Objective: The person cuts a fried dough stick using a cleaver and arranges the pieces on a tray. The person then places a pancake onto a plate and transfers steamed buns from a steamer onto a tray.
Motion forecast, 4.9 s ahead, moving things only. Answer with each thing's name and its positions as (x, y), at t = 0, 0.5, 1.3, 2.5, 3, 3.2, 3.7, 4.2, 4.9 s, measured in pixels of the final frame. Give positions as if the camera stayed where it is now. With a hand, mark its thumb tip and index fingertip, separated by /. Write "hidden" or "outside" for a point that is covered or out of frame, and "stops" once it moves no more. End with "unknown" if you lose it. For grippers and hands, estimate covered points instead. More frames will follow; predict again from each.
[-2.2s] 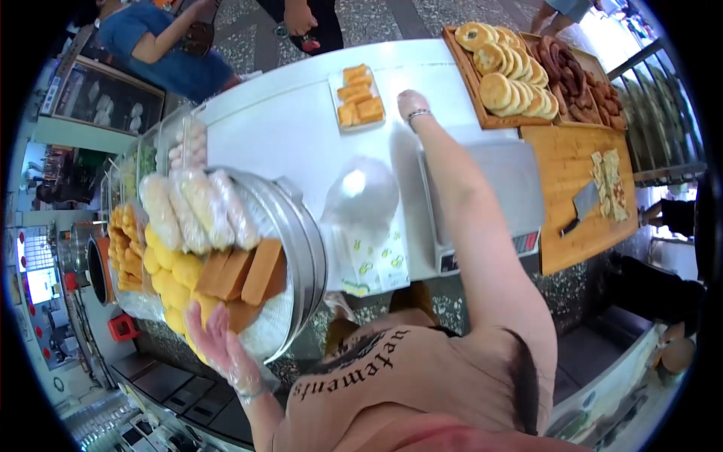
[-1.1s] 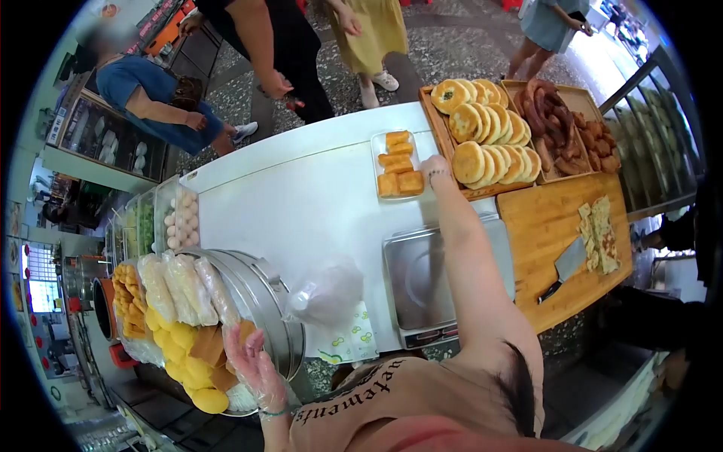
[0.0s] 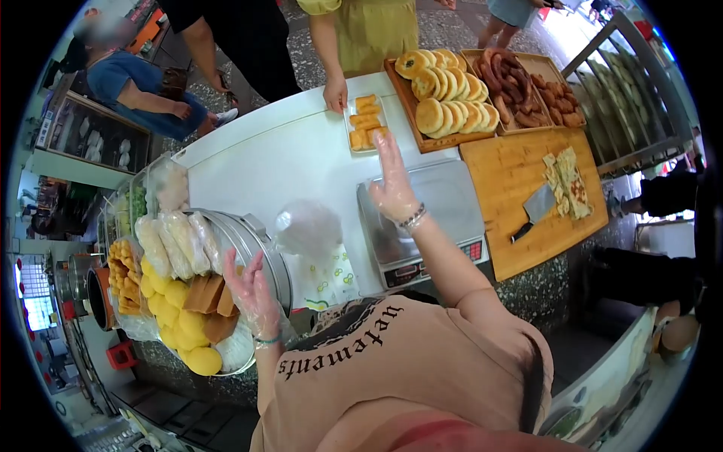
left hand: (258, 272)/(228, 252) (265, 268)/(235, 247) (329, 275)/(293, 255) (375, 259)/(344, 237) (450, 260)/(433, 234) (503, 250)/(486, 227) (542, 201)/(531, 180) (580, 231)/(576, 217) (615, 214)/(610, 202)
right hand: (377, 182)/(379, 137) (333, 275)/(311, 234) (427, 226)/(430, 176) (459, 185)/(463, 150) (529, 208)/(535, 180) (550, 221)/(553, 198) (619, 193)/(617, 192) (664, 222)/(662, 219) (669, 199)/(667, 195)

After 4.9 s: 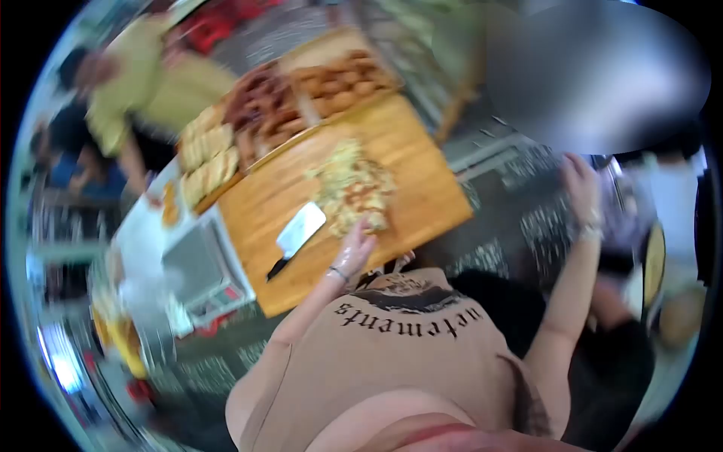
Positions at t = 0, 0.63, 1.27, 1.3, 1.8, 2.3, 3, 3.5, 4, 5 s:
round white plate: hidden hidden hidden hidden hidden hidden (628, 79) (618, 66) (620, 62) (620, 97)
left hand: (373, 238)/(368, 219) (613, 154)/(616, 136) (636, 83)/(637, 78) (639, 77)/(641, 74) unknown
right hand: (567, 163)/(565, 153) (609, 159)/(609, 156) unknown

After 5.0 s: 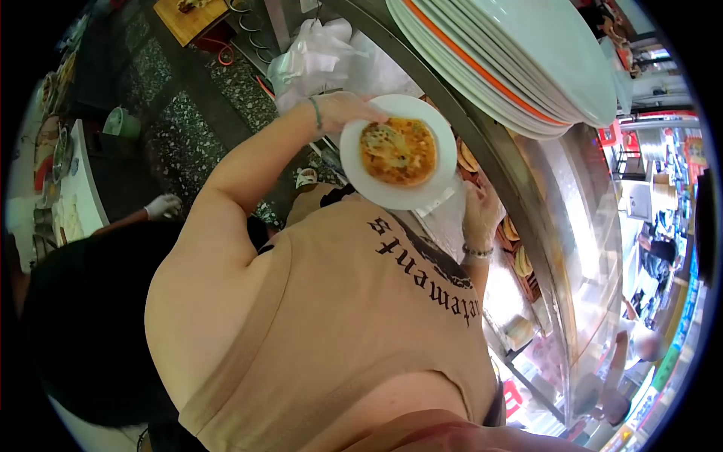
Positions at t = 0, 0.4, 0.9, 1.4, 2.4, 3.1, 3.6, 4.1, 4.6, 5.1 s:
round white plate: (398, 151) (338, 152) (181, 118) (140, 49) outside outside outside outside stops
round golden pancake: (398, 151) (337, 151) (181, 119) (138, 50) outside outside outside outside stops
left hand: (386, 122)/(391, 102) (310, 127)/(315, 111) (159, 113)/(170, 107) (124, 59)/(131, 58) outside outside outside outside outside outside
right hand: (469, 186)/(480, 171) (444, 195)/(448, 177) (235, 112)/(234, 103) (173, 25)/(174, 26) outside outside outside outside outside outside

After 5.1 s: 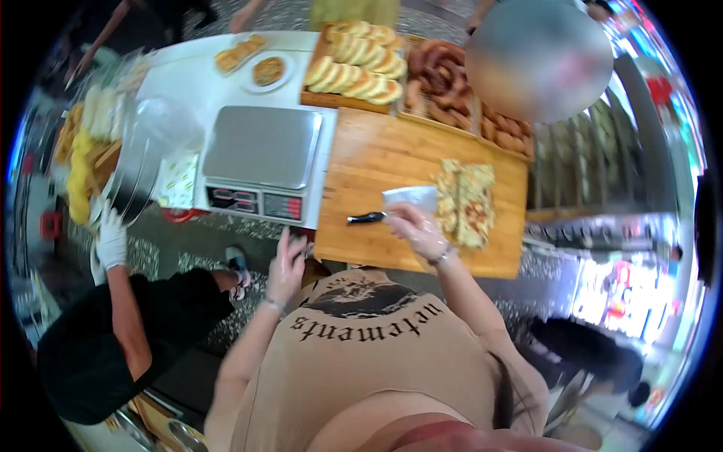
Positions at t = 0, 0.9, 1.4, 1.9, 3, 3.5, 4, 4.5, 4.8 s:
left hand: (301, 258)/(288, 231) (419, 275)/(413, 246) (502, 282)/(498, 262) (509, 271)/(505, 250) (455, 237)/(446, 213) (441, 233)/(436, 210) (228, 158)/(203, 140) (146, 98)/(142, 97) (132, 99)/(134, 99)
right hand: (393, 221)/(389, 211) (602, 275)/(612, 270) (641, 227)/(646, 227) (641, 229)/(646, 231) (658, 202)/(675, 210) (657, 194)/(675, 207) (568, 233)/(580, 217) (434, 235)/(440, 211) (407, 221)/(412, 199)

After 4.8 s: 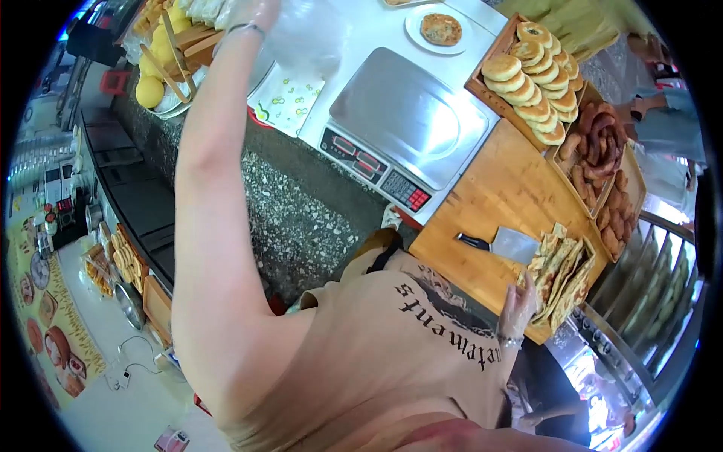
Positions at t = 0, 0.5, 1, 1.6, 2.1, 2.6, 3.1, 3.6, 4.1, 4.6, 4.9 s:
clear plastic bag: hidden hidden (308, 42) (316, 32) (323, 17) outside (428, 77) (349, 135) (277, 81) (314, 72) (301, 41)
clear plastic bag: hidden hidden hidden hidden hidden hidden hidden hidden (375, 175) (384, 181) (437, 186)
left hand: outside (281, 90)/(275, 81) (290, 70)/(293, 69) (269, 77)/(262, 75) (265, 56)/(266, 59) (278, 40)/(272, 18) (386, 2)/outside (280, 96)/(293, 100) (227, 61)/(233, 56) (281, 54)/(287, 45) (272, 14)/(278, 4)
right hand: (513, 289)/(527, 274) (479, 200)/(489, 170) (258, 18)/(259, 5) outside outside outside (467, 66)/(459, 57) (458, 133)/(449, 134) (374, 168)/(383, 175) (386, 178)/(384, 189) (430, 188)/(425, 191)

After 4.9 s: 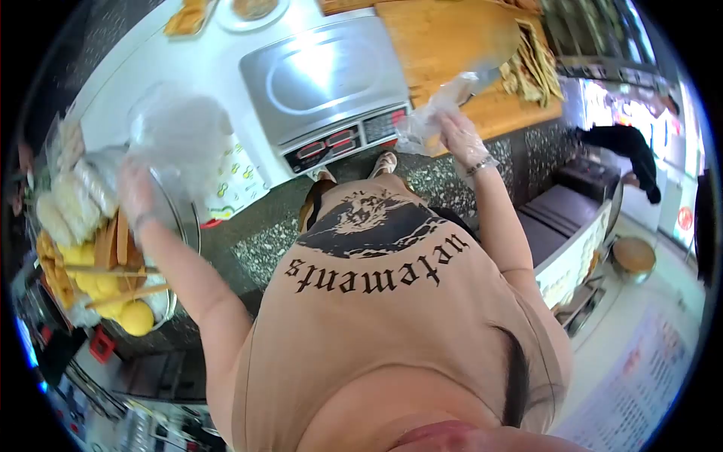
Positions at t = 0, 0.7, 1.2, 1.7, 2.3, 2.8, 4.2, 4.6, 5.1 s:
clear plastic bag: (179, 147) (257, 105) stops
clear plastic bag: (438, 111) (592, 172) (605, 113) (617, 98) (617, 73) (667, 123) (672, 121) (671, 131) (615, 96)
white steamed bun: hidden hidden hidden hidden hidden hidden (672, 120) (670, 131) (615, 96)
left hand: (136, 165)/(128, 154) (587, 187)/(583, 182) (605, 95)/(600, 91) (611, 100)/(608, 88) (617, 88)/(613, 75) (663, 115)/(668, 110) unknown
right hand: (439, 118)/(432, 122) (586, 171)/(591, 164) (610, 132)/(609, 128) (654, 108)/(654, 103) (662, 131)/(658, 131) (656, 105)/(655, 90) (681, 128)/(682, 130) (678, 136)/(679, 135) (623, 101)/(618, 95)

